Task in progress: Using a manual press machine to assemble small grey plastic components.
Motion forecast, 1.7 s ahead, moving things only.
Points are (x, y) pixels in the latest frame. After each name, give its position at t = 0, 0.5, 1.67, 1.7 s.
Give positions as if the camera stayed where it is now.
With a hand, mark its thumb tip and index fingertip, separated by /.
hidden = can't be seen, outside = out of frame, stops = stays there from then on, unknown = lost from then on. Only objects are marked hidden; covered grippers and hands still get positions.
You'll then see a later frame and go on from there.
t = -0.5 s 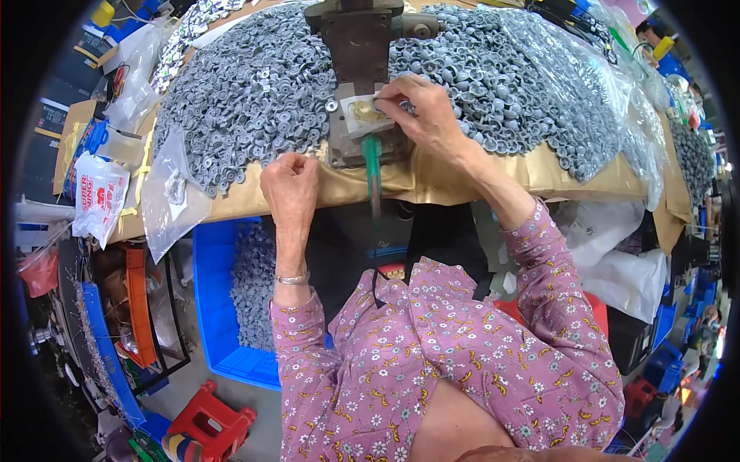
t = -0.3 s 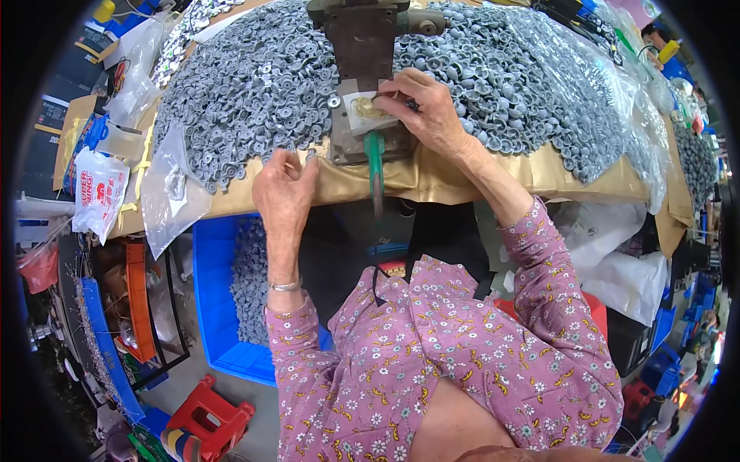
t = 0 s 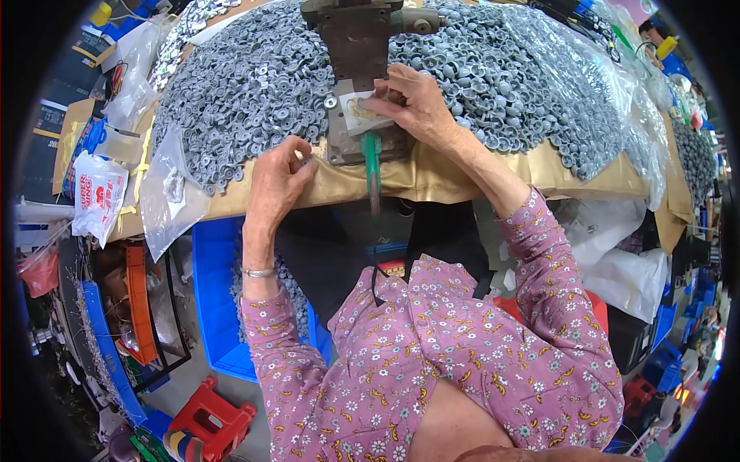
grey plastic disc with centre hole: (305, 157) (304, 169) (365, 99) (365, 101)
left hand: (312, 165)/(307, 153) (296, 175)/(294, 166) (357, 103)/(351, 99) (357, 104)/(350, 100)
right hand: (368, 106)/(373, 97) (372, 116)/(372, 102) outside outside

